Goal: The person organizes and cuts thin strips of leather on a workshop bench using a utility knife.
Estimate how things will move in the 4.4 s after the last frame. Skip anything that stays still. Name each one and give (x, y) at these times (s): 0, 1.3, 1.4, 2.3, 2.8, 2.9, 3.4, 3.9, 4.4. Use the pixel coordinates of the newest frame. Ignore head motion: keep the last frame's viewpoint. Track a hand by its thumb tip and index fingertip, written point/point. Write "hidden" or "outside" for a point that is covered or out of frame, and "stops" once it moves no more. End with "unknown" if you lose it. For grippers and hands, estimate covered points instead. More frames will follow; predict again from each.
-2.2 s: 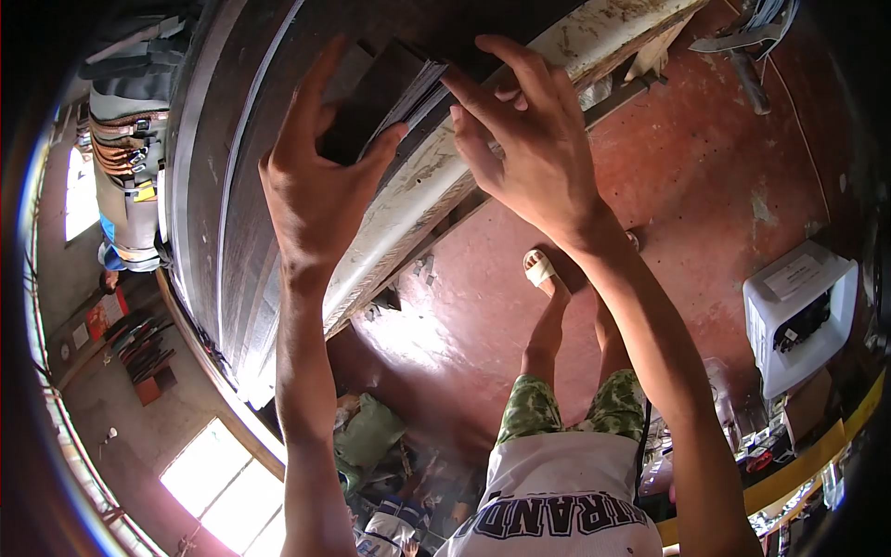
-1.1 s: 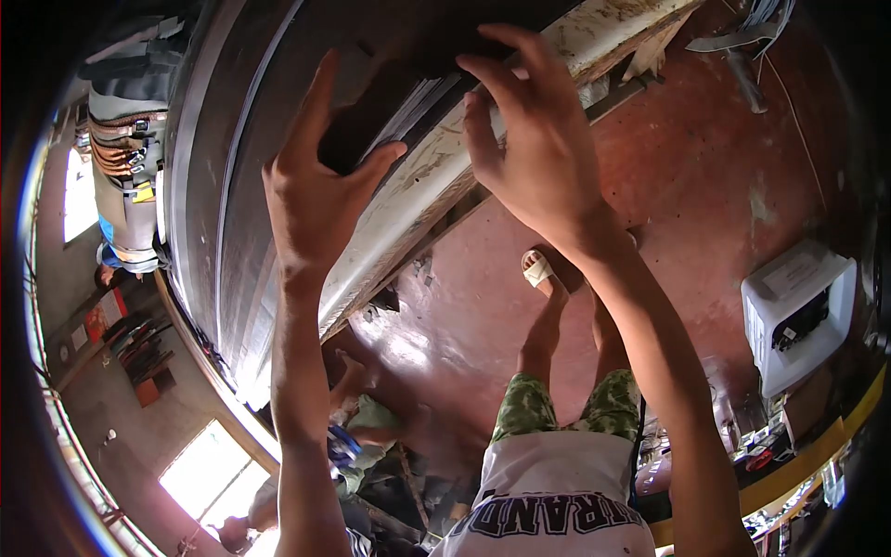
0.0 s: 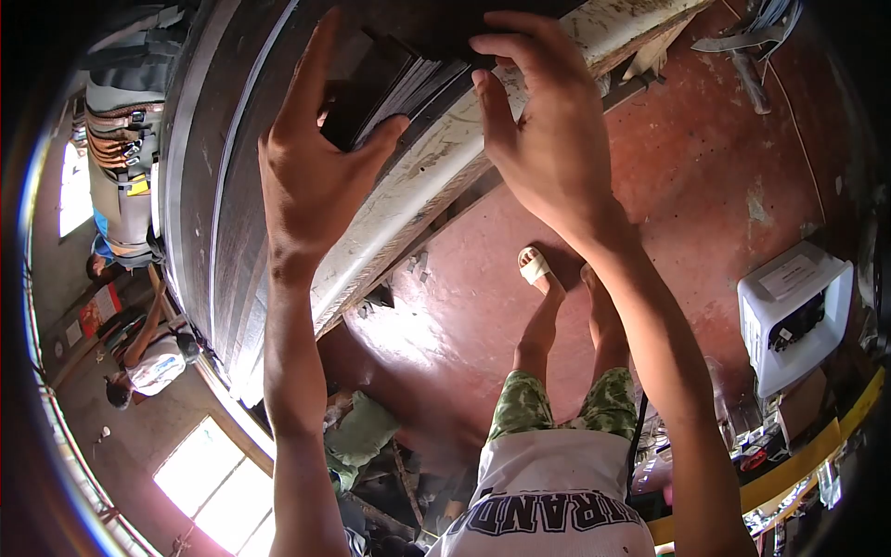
stack of black leather strips: (388, 93) (394, 90) (393, 89) (403, 86) (401, 86) (402, 86) (396, 94) (401, 98) (457, 48)
left hand: (402, 121)/(346, 12) (397, 114)/(368, 9) (396, 118)/(364, 16) (403, 118)/(384, 21) (403, 118)/(367, 23) (405, 119)/(370, 22) (395, 136)/(354, 42) (400, 123)/(367, 15) (449, 77)/outside
right hand: (493, 79)/(483, 49) (504, 72)/(479, 52) (500, 73)/(477, 52) (484, 66)/(480, 54) (482, 64)/(479, 45) (480, 68)/(477, 49) (489, 59)/(476, 39) (538, 137)/(521, 116) (562, 122)/(549, 96)

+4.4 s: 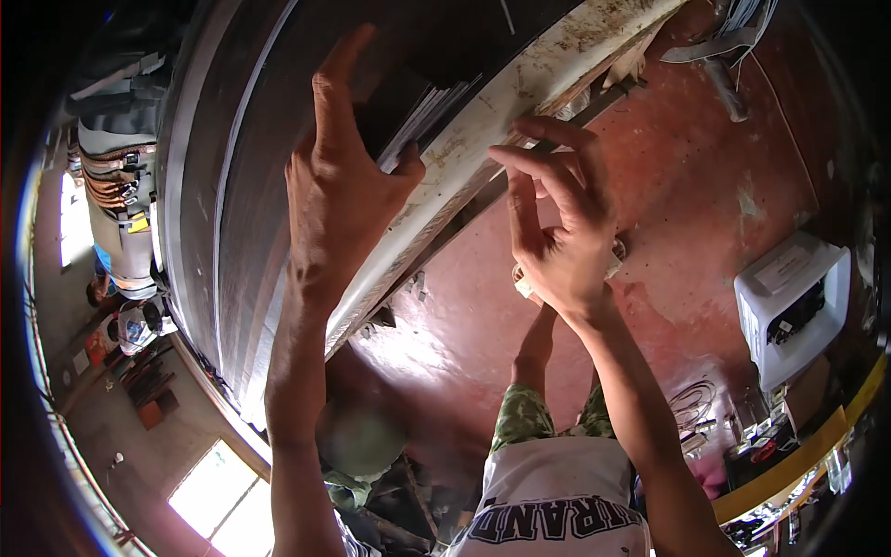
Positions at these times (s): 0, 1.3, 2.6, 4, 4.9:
stack of black leather strips: (405, 114) (417, 94) (410, 116) (440, 88) (445, 82)
left hand: (405, 138)/(364, 26) (415, 127)/(377, 12) (407, 147)/(366, 42) (438, 121)/outside (441, 118)/outside
right hand: (516, 170)/(497, 151) (481, 129)/(479, 109) (484, 131)/(481, 104) (495, 132)/(521, 67) (493, 130)/(530, 48)

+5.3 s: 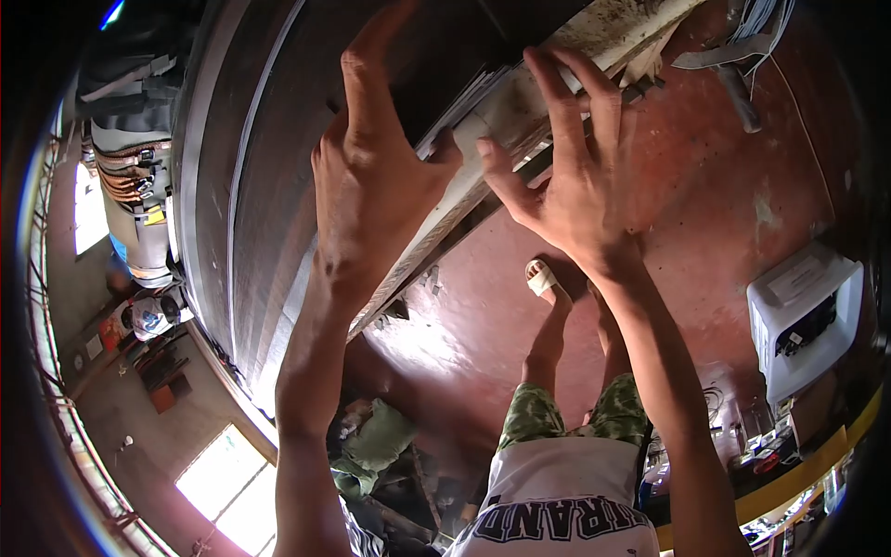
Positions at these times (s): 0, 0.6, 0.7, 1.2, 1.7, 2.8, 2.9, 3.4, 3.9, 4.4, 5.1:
stack of black leather strips: (448, 95) (444, 98) (443, 101) (443, 91) (438, 93) (433, 98) (429, 98) (440, 89) (444, 90) (447, 85) (440, 108)
left hand: (449, 127)/(409, 7) (440, 128)/(397, 11) (441, 129)/(395, 14) (450, 108)/outside (451, 112)/outside (442, 119)/(387, 7) (438, 118)/(383, 9) (452, 120)/(404, 17) (454, 119)/(420, 51) (452, 126)/(428, 49) (442, 130)/(416, 67)
right hand: (491, 140)/(533, 57) (489, 140)/(528, 59) (488, 140)/(529, 61) (490, 143)/(524, 63) (494, 141)/(520, 67) (492, 142)/(517, 75) (492, 143)/(514, 77) (493, 140)/(514, 75) (493, 140)/(514, 71) (489, 140)/(517, 71) (496, 135)/(527, 57)

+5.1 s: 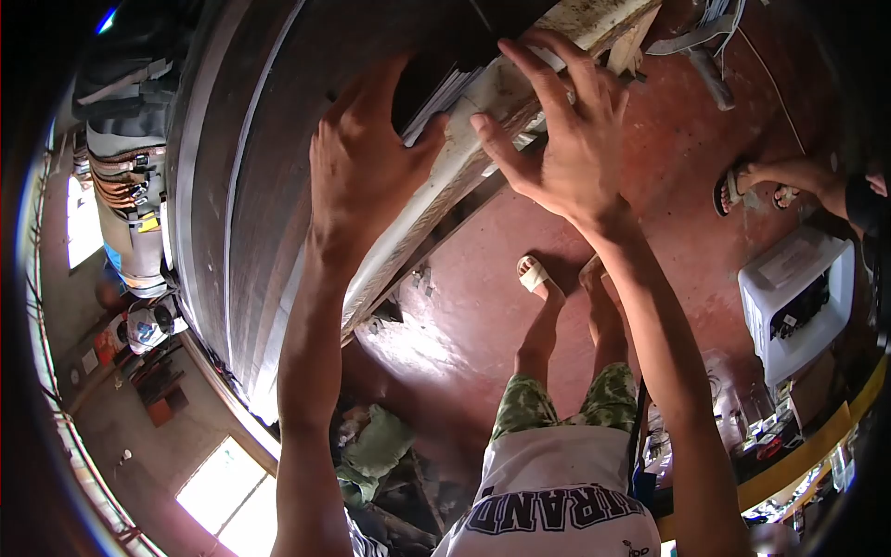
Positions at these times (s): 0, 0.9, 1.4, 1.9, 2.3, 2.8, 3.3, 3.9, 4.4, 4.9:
stack of black leather strips: (433, 93) (436, 90) (428, 88) (419, 89) (424, 91) (444, 83) (443, 74) (444, 77) (440, 72) (446, 67)
left hand: (435, 115)/(411, 57) (442, 111)/(421, 24) (444, 108)/(415, 22) (438, 104)/(397, 20) (436, 112)/(404, 25) (451, 100)/(424, 7) (450, 92)/outside (454, 95)/(427, 3) (460, 82)/outside (455, 91)/outside

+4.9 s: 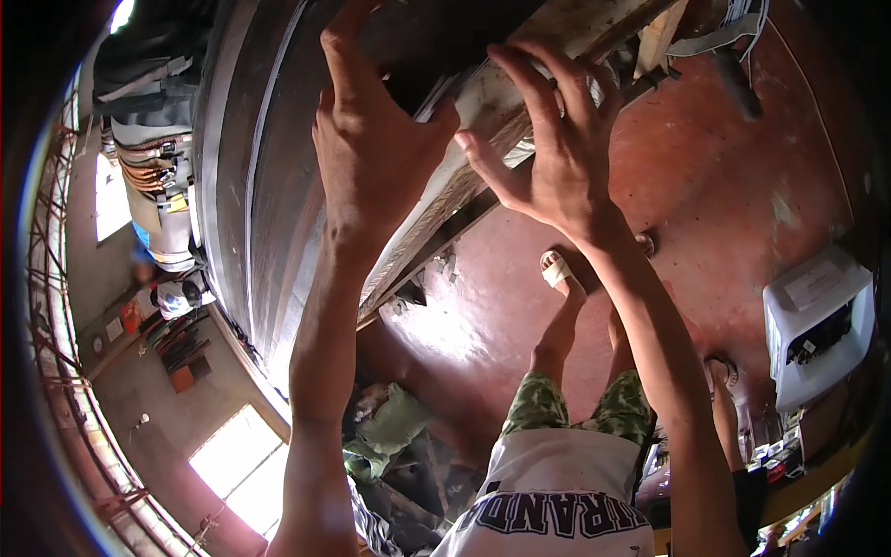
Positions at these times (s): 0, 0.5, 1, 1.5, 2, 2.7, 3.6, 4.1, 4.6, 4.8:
stack of black leather strips: (426, 81) (432, 74) (435, 70) (431, 75) (427, 70) (433, 61) (428, 63) (422, 67) (424, 63) (416, 70)
left hand: (441, 103)/(385, 4) (439, 91)/outside (448, 76)/outside (448, 87)/outside (469, 75)/outside (471, 62)/outside (468, 79)/outside (454, 79)/outside (459, 73)/outside (452, 83)/outside

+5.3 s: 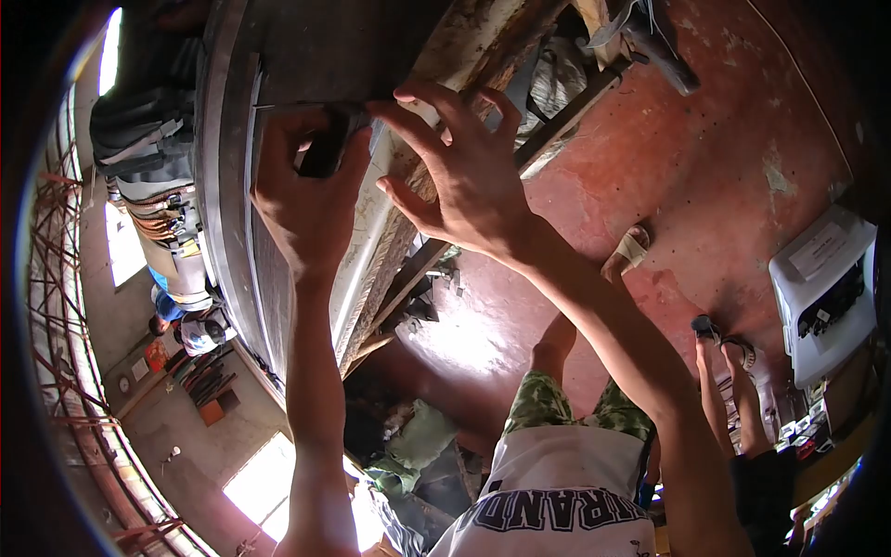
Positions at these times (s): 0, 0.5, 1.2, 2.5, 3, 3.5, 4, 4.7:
stack of black leather strips: (329, 139) (329, 145) (327, 140) (331, 159) (330, 183) (338, 139) stops
left hand: (361, 135)/(324, 122) (363, 139)/(326, 121) (358, 138)/(311, 125) (342, 158)/(319, 134) (343, 197)/(318, 169) (364, 138)/(331, 121) (356, 136)/(327, 119) (351, 130)/(329, 112)
right hand: (395, 180)/(383, 112) (391, 177)/(379, 104) (389, 178)/(376, 103) (399, 175)/(374, 100) (403, 177)/(345, 140) (389, 120)/(367, 92) (398, 125)/(376, 109) (389, 132)/(372, 112)

